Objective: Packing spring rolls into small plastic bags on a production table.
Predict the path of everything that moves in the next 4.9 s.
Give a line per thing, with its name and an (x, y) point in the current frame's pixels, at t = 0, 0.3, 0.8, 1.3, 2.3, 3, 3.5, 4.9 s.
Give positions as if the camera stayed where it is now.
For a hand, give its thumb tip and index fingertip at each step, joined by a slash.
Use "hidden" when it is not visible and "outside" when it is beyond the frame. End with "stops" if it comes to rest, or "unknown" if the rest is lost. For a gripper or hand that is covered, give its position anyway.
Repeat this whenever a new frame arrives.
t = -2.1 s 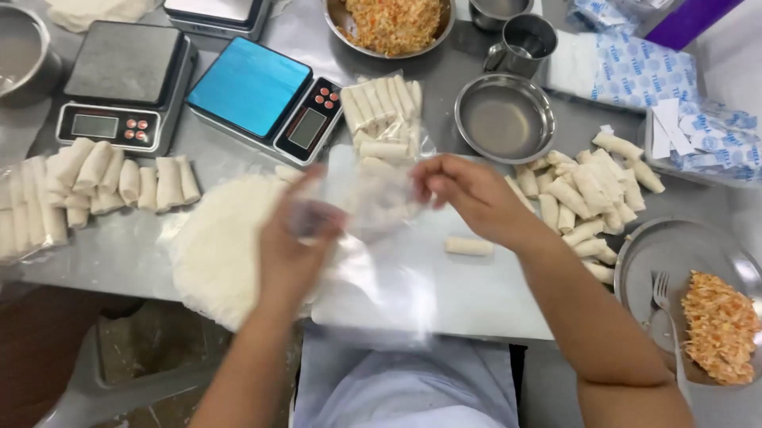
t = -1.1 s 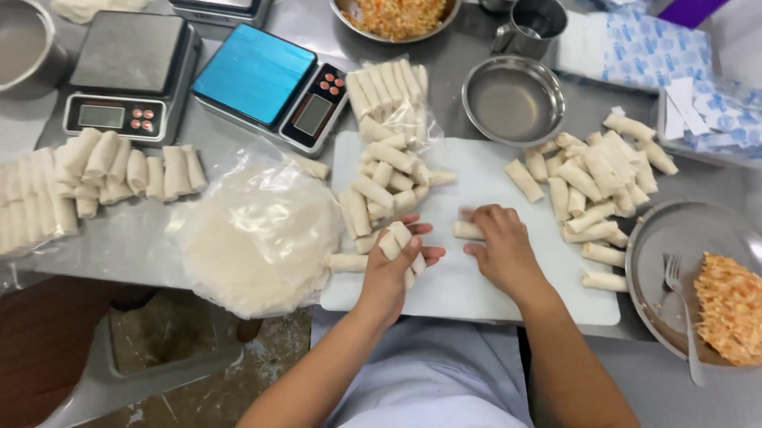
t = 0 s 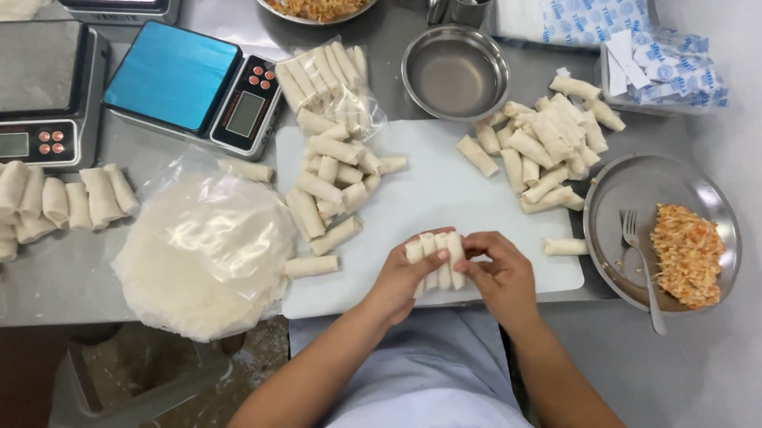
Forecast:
clear plastic bag: (214, 226) (214, 226) (214, 226) (212, 227) (386, 211) (402, 202) (405, 207) (412, 204)
bunch of spring rolls: (436, 260) (430, 266) (438, 265) (491, 202) (503, 230) (489, 245) (492, 253) (452, 277)
left hand: (449, 251)/(449, 230) (443, 252)/(451, 238) (436, 246)/(448, 231) (275, 261)/(263, 244) (407, 249)/(409, 233) (417, 244)/(416, 220) (438, 289)/(434, 243) (414, 266)/(441, 239)
right hand: (456, 261)/(464, 243) (554, 250)/(552, 239) (468, 277)/(479, 237) (489, 226)/(523, 170) (511, 249)/(527, 199) (498, 263)/(504, 214) (501, 272)/(504, 219) (464, 300)/(457, 242)

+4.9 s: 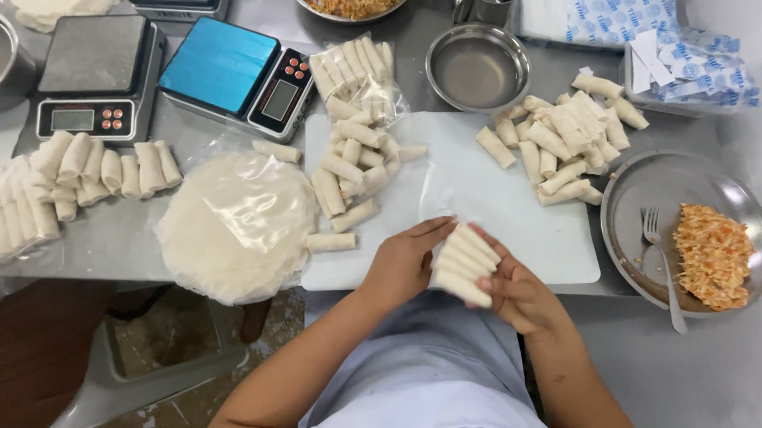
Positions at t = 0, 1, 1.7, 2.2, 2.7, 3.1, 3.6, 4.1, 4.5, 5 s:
clear plastic bag: (431, 190) (472, 193) (491, 291) (406, 234) (440, 241) (384, 212) (439, 241) (453, 263) (453, 269) (446, 246)
bunch of spring rolls: (467, 264) (469, 219) (456, 279) (359, 235) (404, 242) (342, 225) (398, 239) (408, 263) (406, 270) (417, 240)
single spring roll: hidden hidden hidden (562, 130) (479, 234) (492, 184) stops
single spring roll: hidden hidden hidden hidden hidden (548, 144) (480, 234) (463, 244) (444, 247) (440, 213)
left hand: (429, 249)/(457, 223) (495, 296)/(527, 276) (443, 266)/(458, 252) (308, 217)/(351, 193) (371, 220)/(408, 202) (294, 204)/(327, 174) (370, 221)/(409, 202) (391, 233)/(430, 216) (396, 231)/(447, 226) (407, 231)/(406, 202)
right hand: (478, 286)/(473, 231) (464, 268)/(495, 213) (464, 303)/(462, 247) (548, 141)/(575, 133) (485, 244)/(479, 220) (538, 159)/(554, 142) (484, 233)/(481, 216) (482, 259)/(480, 234) (463, 276)/(471, 252) (459, 267)/(459, 225)

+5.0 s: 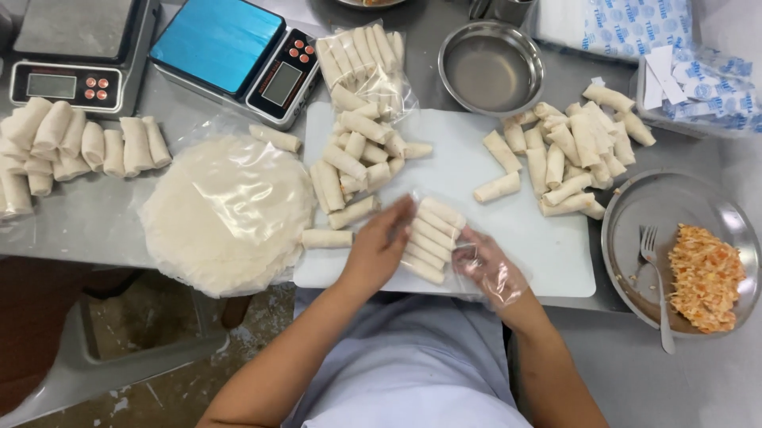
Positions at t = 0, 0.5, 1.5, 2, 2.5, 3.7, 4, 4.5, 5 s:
clear plastic bag: (452, 250) (451, 250) (443, 252) (460, 264) stops
bunch of spring rolls: hidden hidden hidden (377, 171) (417, 224) (423, 218) (423, 216) (427, 218) (439, 225)
single spring roll: (498, 187) (498, 187) (498, 187) (490, 176) (424, 223) hidden hidden hidden hidden
left hand: (409, 228)/(410, 198) (392, 241)/(402, 215) (379, 232)/(388, 206) (380, 184)/(370, 160) (430, 216)/(433, 197) (442, 209)/(430, 182) (430, 208)/(415, 184) (439, 212)/(422, 193) (443, 217)/(430, 198)
right hand: (458, 269)/(461, 226) (435, 273)/(456, 271) (474, 303)/(450, 290) (493, 193)/(495, 173) (448, 223)/(455, 226) (485, 195)/(509, 176) (452, 226)/(454, 207) (456, 232)/(459, 225) (577, 279)/(574, 263)

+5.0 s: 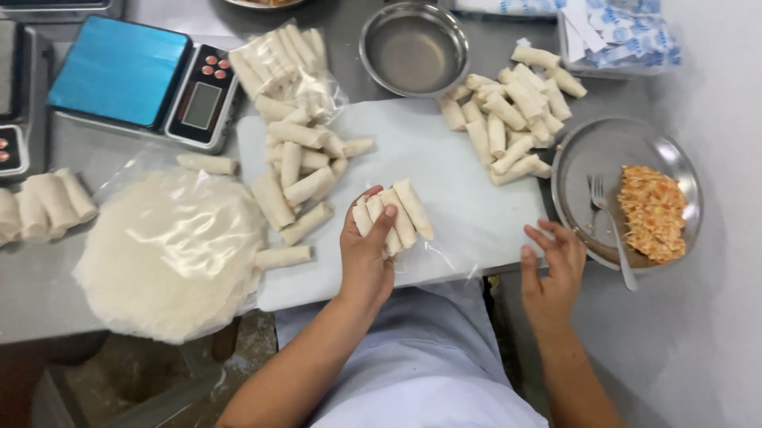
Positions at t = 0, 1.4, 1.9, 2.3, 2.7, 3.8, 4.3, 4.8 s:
clear plastic bag: (435, 252) (435, 252) (435, 252) (435, 252) (435, 252) (435, 252) (435, 252) (394, 251)
bunch of spring rolls: (375, 246) (375, 246) (375, 246) hidden hidden hidden hidden (388, 217)
bunch of spring rolls: (392, 218) (447, 245) (416, 240) (388, 227) (412, 230) (390, 222) (407, 231) (532, 189)
single spring roll: (391, 200) (391, 200) (391, 200) hidden hidden hidden hidden (413, 202)
left hand: (393, 209)/(378, 192) (457, 236)/(444, 213) (440, 242)/(417, 205) (397, 217)/(387, 191) (416, 233)/(395, 196) (385, 217)/(371, 188) (401, 232)/(394, 194) (389, 246)/(354, 196)
right hand: (531, 242)/(526, 228) (490, 257)/(501, 221) (468, 211)/(474, 215) (472, 145)/(480, 125) (448, 231)/(459, 206) (453, 202)/(451, 180) (432, 252)/(464, 202) (528, 219)/(556, 173)

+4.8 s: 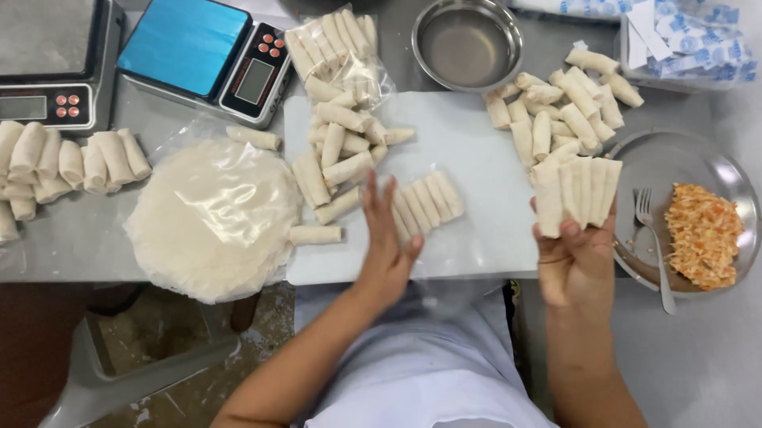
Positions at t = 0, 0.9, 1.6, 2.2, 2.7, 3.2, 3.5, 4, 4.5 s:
clear plastic bag: (435, 232) (462, 232) (471, 233) (462, 232) (470, 231) (461, 231) (464, 237) (459, 238) (456, 239)
bunch of spring rolls: (423, 206) (444, 208) stops
bunch of spring rolls: (575, 194) (506, 299) (496, 296) (522, 315) (501, 293) (479, 299) (477, 281) (480, 295) (481, 290)
single spring roll: (449, 194) (465, 192) stops
left hand: (421, 234)/(391, 181) (482, 295)/(476, 296) (472, 289)/(468, 287) (475, 316)/(470, 293) (457, 292)/(460, 292) (458, 305)/(461, 306) (465, 305)/(464, 310) (469, 310)/(470, 314) (471, 314)/(471, 313)
right hand: (567, 224)/(603, 181) (496, 325)/(545, 290) (492, 323)/(522, 277) (517, 351)/(559, 298) (501, 320)/(528, 274) (469, 336)/(499, 275) (478, 309)/(512, 264) (476, 329)/(511, 286) (479, 320)/(519, 279)

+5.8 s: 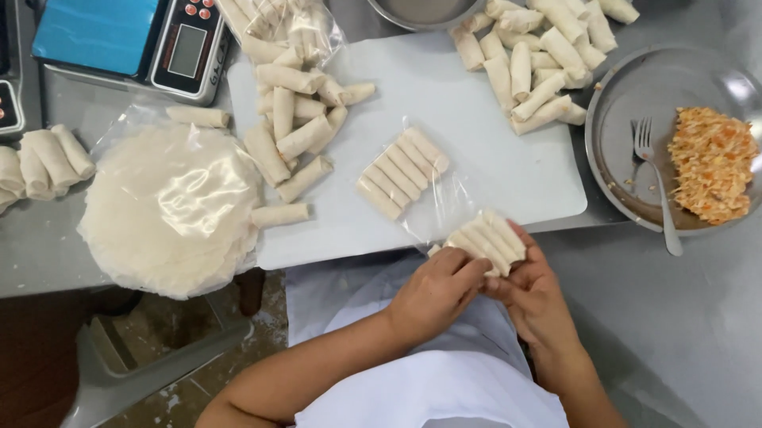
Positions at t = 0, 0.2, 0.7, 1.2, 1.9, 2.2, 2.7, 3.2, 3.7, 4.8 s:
bunch of spring rolls: (483, 244) (477, 243) (491, 253) (479, 244) (453, 227) (442, 217) stops
left hand: (479, 277)/(487, 267) (476, 281)/(486, 273) (442, 257)/(453, 221) (464, 280)/(465, 238) (470, 290)/(470, 285) (469, 280)/(469, 281) (457, 285)/(463, 293) (465, 287)/(468, 290) (463, 284)/(466, 292) (423, 256)/(422, 203)
right hand: (490, 281)/(507, 224) (482, 285)/(501, 227) (495, 283)/(524, 232) (483, 277)/(499, 229) (467, 258)/(485, 207) (464, 243)/(483, 195) (464, 228)/(492, 169) (465, 269)/(484, 266) (431, 252)/(449, 250) (452, 255)/(473, 206)

